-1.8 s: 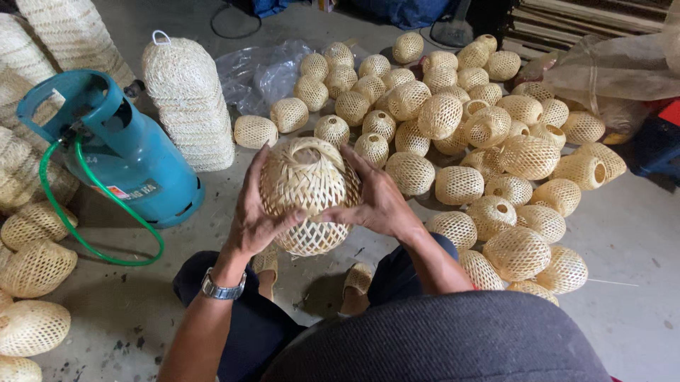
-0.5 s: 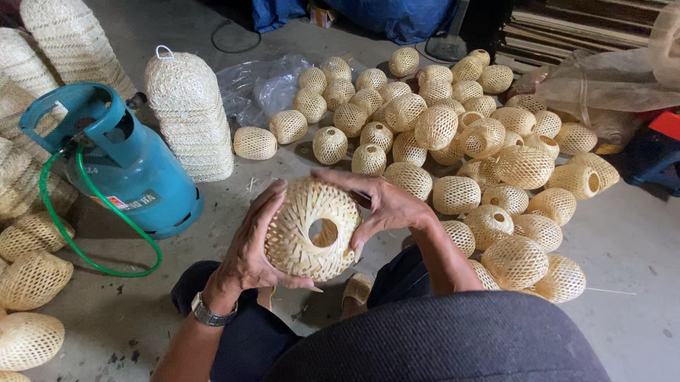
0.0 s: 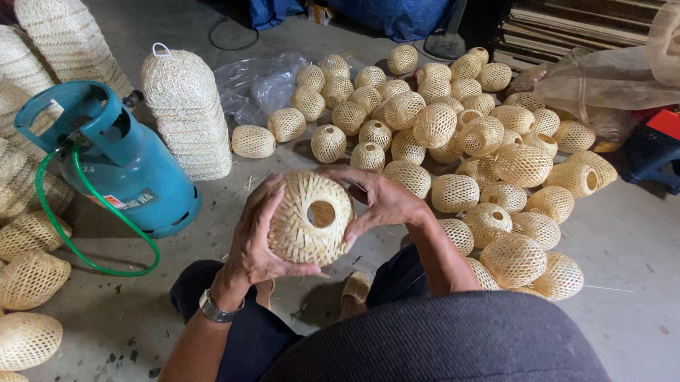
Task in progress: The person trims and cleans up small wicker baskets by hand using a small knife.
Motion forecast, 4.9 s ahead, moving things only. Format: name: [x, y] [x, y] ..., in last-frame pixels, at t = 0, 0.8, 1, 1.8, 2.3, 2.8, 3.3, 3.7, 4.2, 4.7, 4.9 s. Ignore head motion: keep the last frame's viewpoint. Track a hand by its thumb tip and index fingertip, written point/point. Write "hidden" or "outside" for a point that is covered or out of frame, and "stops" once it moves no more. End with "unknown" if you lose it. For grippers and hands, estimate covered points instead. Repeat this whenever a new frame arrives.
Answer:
woven wicker basket: [308, 218] [294, 199] [289, 195] [313, 187] [312, 178] [291, 172] [274, 155] [272, 152] [273, 155] [265, 153] [259, 151]
small knife with wooden handle: [356, 192] [383, 244] [380, 243] [379, 228] [389, 225] [372, 228] [386, 219] [401, 210] stops
left hand: [317, 272]/[277, 190] [288, 225]/[249, 167] [258, 204]/[239, 169] [258, 191]/[255, 171] [271, 194]/[259, 166] [250, 196]/[226, 156] [236, 172]/[202, 135] [239, 176]/[199, 133] [244, 177]/[200, 136] [248, 176]/[194, 134] [252, 179]/[190, 135]
right hand: [346, 244]/[320, 173] [336, 218]/[344, 162] [347, 208]/[347, 187] [360, 215]/[351, 202] [356, 211]/[351, 192] [352, 197]/[341, 189] [371, 193]/[373, 156] [346, 198]/[356, 148] [340, 199]/[339, 153] [340, 197]/[338, 159] [340, 196]/[353, 145]

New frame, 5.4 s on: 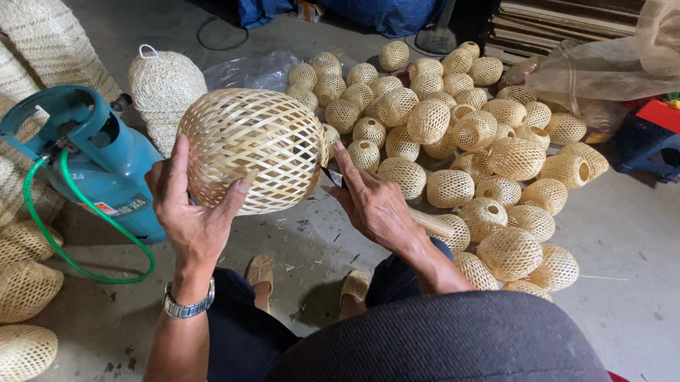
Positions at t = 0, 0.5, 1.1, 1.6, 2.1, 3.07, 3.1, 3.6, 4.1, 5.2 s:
woven wicker basket: [251, 151] [254, 155] [255, 157] [257, 157] [261, 157] [291, 172] [290, 172] [281, 170] [275, 174] [284, 217]
small knife with wooden handle: [391, 206] [391, 206] [383, 215] [377, 223] [364, 218] [376, 186] [376, 186] [346, 176] [390, 209] hidden
left hand: [251, 182]/[185, 138] [248, 179]/[185, 137] [222, 174]/[181, 140] [212, 173]/[182, 139] [206, 177]/[196, 148] [238, 198]/[261, 182] [239, 198]/[263, 183] [245, 209]/[238, 177] [223, 205]/[241, 183] [238, 181]/[269, 178]
right hand: [331, 193]/[343, 139] [332, 195]/[321, 160] [376, 165]/[374, 138] [330, 209]/[339, 160] [332, 183]/[337, 157] [348, 149]/[343, 135] [348, 150]/[344, 137] [316, 189]/[322, 184] [356, 166]/[360, 144] [332, 242]/[303, 160]

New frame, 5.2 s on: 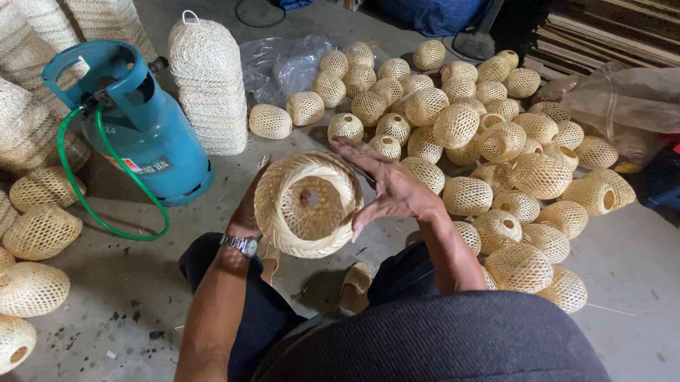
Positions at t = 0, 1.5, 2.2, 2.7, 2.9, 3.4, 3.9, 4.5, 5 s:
woven wicker basket: [308, 203] [321, 170] [328, 164] [333, 167] [333, 166] [330, 166] [320, 161] stops
small knife with wooden handle: hidden [399, 203] [408, 204] [407, 207] [407, 208] [401, 213] [403, 219] [390, 208] [392, 207]
left hand: [267, 161]/[297, 162] [285, 192]/[266, 158] [298, 192]/[267, 151] [300, 188]/[277, 147] [297, 185]/[277, 145] [292, 198]/[272, 147] [304, 211]/[259, 154] [316, 221]/[251, 158] [317, 222]/[256, 168]
right hand: [355, 234]/[338, 149] [367, 175]/[366, 166] [375, 186]/[376, 157] [384, 169]/[382, 158] [392, 165]/[386, 168] [378, 183]/[374, 167] [375, 188]/[387, 167] [354, 208]/[366, 188] [356, 212]/[364, 190]

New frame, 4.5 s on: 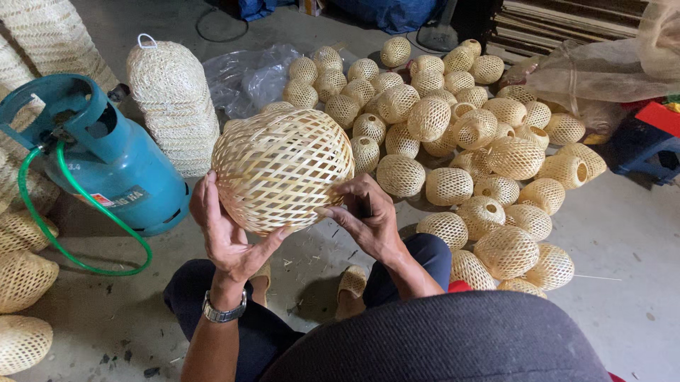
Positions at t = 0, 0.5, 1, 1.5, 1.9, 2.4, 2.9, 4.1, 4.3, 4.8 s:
woven wicker basket: [283, 170] [282, 171] [280, 171] [278, 173] [278, 172] [283, 189] [284, 192] [288, 156] [289, 154] [286, 150]
small knife with wooden handle: [363, 209] [365, 208] [357, 212] [350, 214] [349, 218] [354, 214] [386, 213] [362, 196] stops
left hand: [290, 232]/[211, 177] [291, 233]/[217, 187] [295, 232]/[224, 198] [299, 237]/[248, 217] [300, 238]/[249, 220] [297, 253]/[253, 226] [287, 260]/[242, 228] [286, 185]/[234, 142] [283, 186]/[230, 140] [246, 171]/[210, 139]
right hand: [327, 213]/[336, 192] [329, 217]/[335, 194] [322, 220]/[328, 197] [315, 228]/[316, 198] [314, 231]/[313, 202] [339, 220]/[316, 197] [362, 187]/[355, 161] [342, 159]/[339, 157] [341, 162]/[339, 156] [334, 183]/[333, 160]

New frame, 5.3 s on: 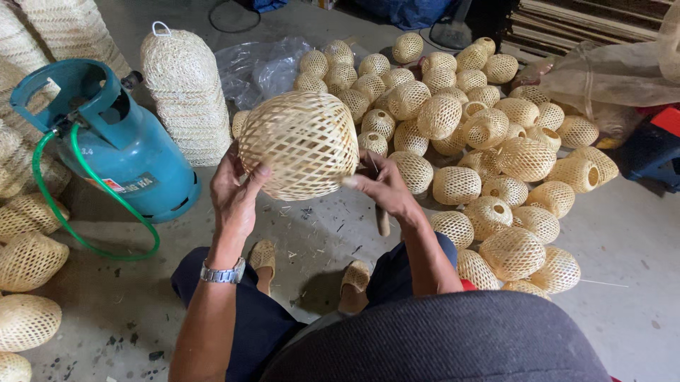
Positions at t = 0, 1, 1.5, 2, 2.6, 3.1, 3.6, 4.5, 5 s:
woven wicker basket: [299, 145] [298, 152] [301, 147] [299, 154] [276, 171] [271, 189] [281, 197] [288, 175] [295, 164]
small knife with wooden handle: [380, 202] [378, 205] [374, 208] [372, 210] [371, 249] [366, 220] [351, 224] [359, 206] [367, 201]
left hand: [268, 167]/[250, 135] [255, 174]/[236, 130] [273, 189]/[242, 136] [253, 169]/[248, 135] [221, 189]/[240, 165] [240, 195]/[250, 176] [222, 190]/[249, 180] [249, 201]/[231, 159] [267, 187]/[240, 149]
right hand: [345, 182]/[345, 158] [350, 174]/[343, 162] [360, 156]/[361, 162] [347, 189]/[338, 173] [360, 230]/[348, 225] [347, 213]/[349, 186] [318, 221]/[333, 175] [345, 177]/[340, 183] [355, 175]/[349, 181]

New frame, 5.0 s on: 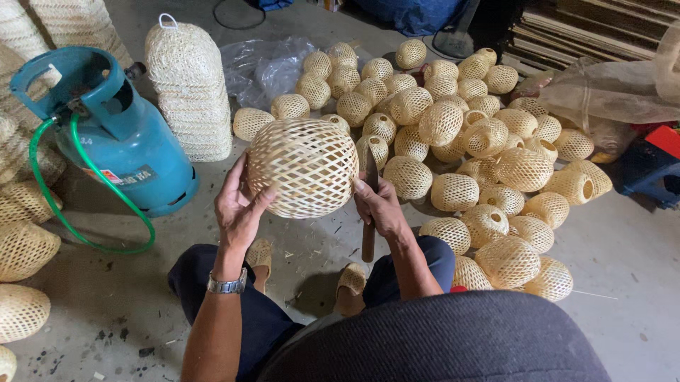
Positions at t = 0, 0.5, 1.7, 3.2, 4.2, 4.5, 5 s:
woven wicker basket: [301, 168] [301, 169] [305, 177] [317, 157] [322, 159] [316, 161] [322, 167]
small knife with wooden handle: [370, 208] [382, 196] [363, 186] [383, 199] [390, 206] [384, 206] [357, 221]
left hand: [273, 189]/[247, 150] [287, 196]/[248, 147] [293, 210]/[258, 149] [302, 196]/[262, 153] [311, 210]/[257, 153] [280, 194]/[246, 151] [333, 221]/[291, 180]
right hand: [360, 182]/[353, 187] [349, 196]/[349, 177] [339, 210]/[340, 184] [366, 182]/[368, 151] [380, 203]/[372, 169] [358, 203]/[361, 177] [379, 174]/[354, 171]

